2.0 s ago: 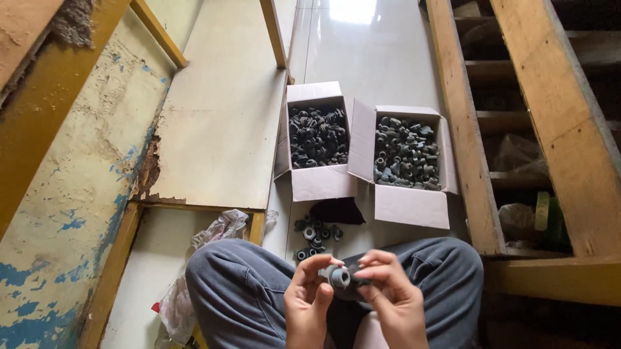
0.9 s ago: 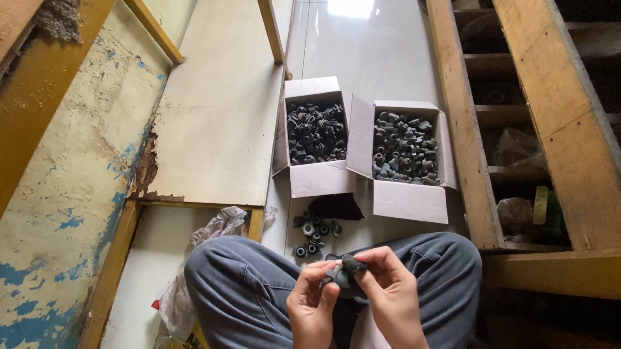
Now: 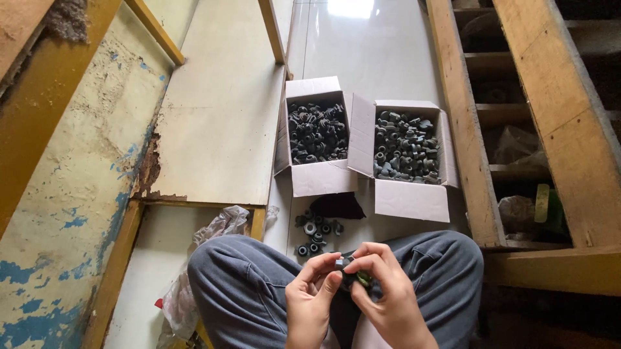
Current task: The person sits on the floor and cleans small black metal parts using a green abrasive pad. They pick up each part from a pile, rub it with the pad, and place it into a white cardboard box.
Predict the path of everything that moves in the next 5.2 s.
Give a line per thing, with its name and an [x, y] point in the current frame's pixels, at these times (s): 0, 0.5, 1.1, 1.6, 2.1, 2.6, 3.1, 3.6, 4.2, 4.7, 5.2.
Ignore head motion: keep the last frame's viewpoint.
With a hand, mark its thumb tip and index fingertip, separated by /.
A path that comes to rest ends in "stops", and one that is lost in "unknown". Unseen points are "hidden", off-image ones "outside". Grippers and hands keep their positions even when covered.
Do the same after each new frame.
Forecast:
small dark grey metal fitting: [344, 269] [345, 270] [346, 279] [351, 278] [355, 282] [352, 276] [358, 263] [355, 265] [357, 255] [363, 255] [350, 252]
green and black abrasive pad: [363, 278] [360, 266] [358, 269] [358, 264] [363, 267] [363, 275] [376, 262] [366, 268] [368, 262] [375, 253] [352, 233]
left hand: [339, 274]/[338, 257] [337, 277]/[343, 263] [333, 275]/[340, 275] [344, 278]/[345, 273] [348, 279]/[351, 279] [339, 273]/[337, 254] [359, 275]/[357, 252] [339, 264]/[342, 262] [359, 271]/[352, 254] [370, 272]/[364, 261] [349, 257]/[342, 253]
right hand: [355, 283]/[348, 272] [353, 280]/[349, 280] [361, 269]/[356, 261] [362, 265]/[360, 252] [373, 268]/[361, 257] [364, 279]/[364, 254] [379, 267]/[385, 246] [363, 272]/[344, 257] [372, 266]/[364, 252] [379, 248]/[375, 259] [358, 262]/[351, 234]

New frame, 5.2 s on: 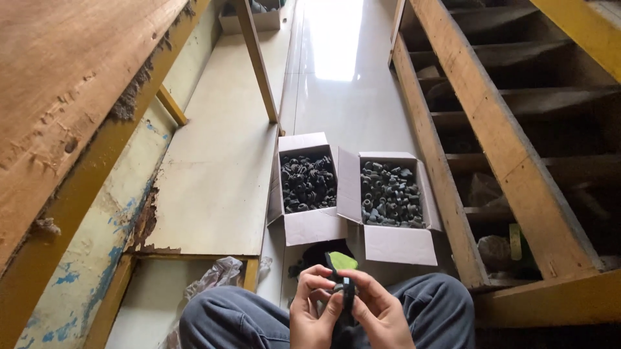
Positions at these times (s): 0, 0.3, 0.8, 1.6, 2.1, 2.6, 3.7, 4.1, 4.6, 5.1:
small dark grey metal fitting: [342, 289] [357, 293] [356, 299] [356, 310] [349, 314] [329, 299] [348, 308] [335, 300] [333, 304] [337, 306]
green and black abrasive pad: [343, 270] [363, 291] [364, 293] [364, 304] [362, 303] [336, 287] [368, 301] [345, 289] [331, 291] [342, 300]
left hand: [340, 294]/[334, 291] [357, 308]/[345, 288] [366, 319]/[353, 294] [351, 324]/[352, 301] [340, 328]/[341, 307] [329, 316]/[328, 307] [333, 313]/[337, 302] [334, 313]/[331, 309] [331, 308]/[329, 308] [334, 310]/[332, 312]
right hand: [349, 299]/[342, 272] [371, 280]/[357, 290] [367, 285]/[354, 291] [369, 294]/[366, 309] [367, 292]/[361, 303] [341, 322]/[337, 296] [380, 302]/[380, 301] [345, 309]/[343, 302] [343, 315]/[341, 300] [343, 321]/[350, 310]

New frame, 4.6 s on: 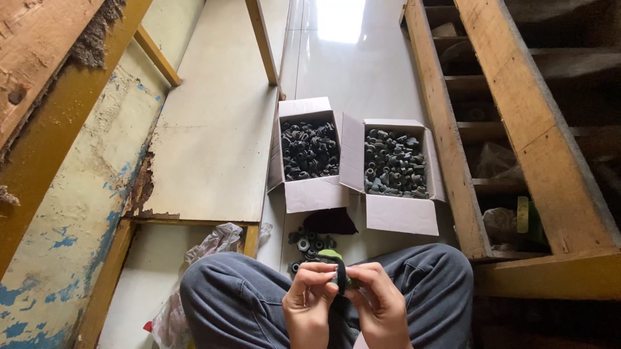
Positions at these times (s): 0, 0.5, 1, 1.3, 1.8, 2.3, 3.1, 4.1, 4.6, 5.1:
small dark grey metal fitting: [339, 277] [343, 280] [355, 282] [340, 281] [344, 288] [340, 281] [339, 278] [342, 287] [345, 292] [348, 303]
green and black abrasive pad: [337, 265] [348, 274] [362, 295] [373, 276] [367, 285] [354, 279] [350, 282] [351, 284] [354, 285] [348, 279]
left hand: [336, 281]/[334, 281] [340, 284]/[337, 286] [357, 293]/[360, 294] [322, 280]/[326, 279] [325, 286]/[331, 282] [322, 284]/[325, 279] [328, 287]/[333, 293] [324, 292]/[324, 291] [324, 282]/[331, 286] [332, 295]/[339, 294]
right hand: [348, 288]/[346, 274] [348, 294]/[355, 283] [366, 274]/[366, 288] [400, 272]/[387, 263] [392, 289]/[382, 285] [364, 287]/[359, 285] [356, 291]/[352, 292] [367, 288]/[359, 290] [368, 285]/[358, 291] [361, 290]/[350, 289]

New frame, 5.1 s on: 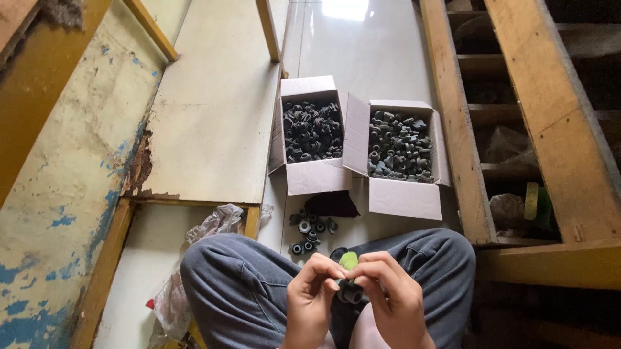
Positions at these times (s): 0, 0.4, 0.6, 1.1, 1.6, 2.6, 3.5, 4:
small dark grey metal fitting: [349, 290] [344, 281] [342, 290] [339, 272] [349, 276] [354, 271] [347, 273] [336, 263]
green and black abrasive pad: [349, 266] [362, 272] [371, 260] [349, 274] [348, 290] [368, 262] [356, 261] [348, 262]
left hand: [333, 281]/[340, 279] [325, 270]/[336, 270] [328, 273]/[338, 276] [319, 266]/[329, 263] [335, 261]/[331, 252] [343, 272]/[346, 250] [336, 273]/[348, 262] [341, 273]/[346, 259]
right hand: [363, 276]/[352, 275] [388, 268]/[377, 270] [423, 260]/[413, 258] [363, 278]/[357, 276] [361, 286]/[360, 266] [366, 282]/[380, 263] [364, 274]/[364, 272] [354, 270]/[353, 267]

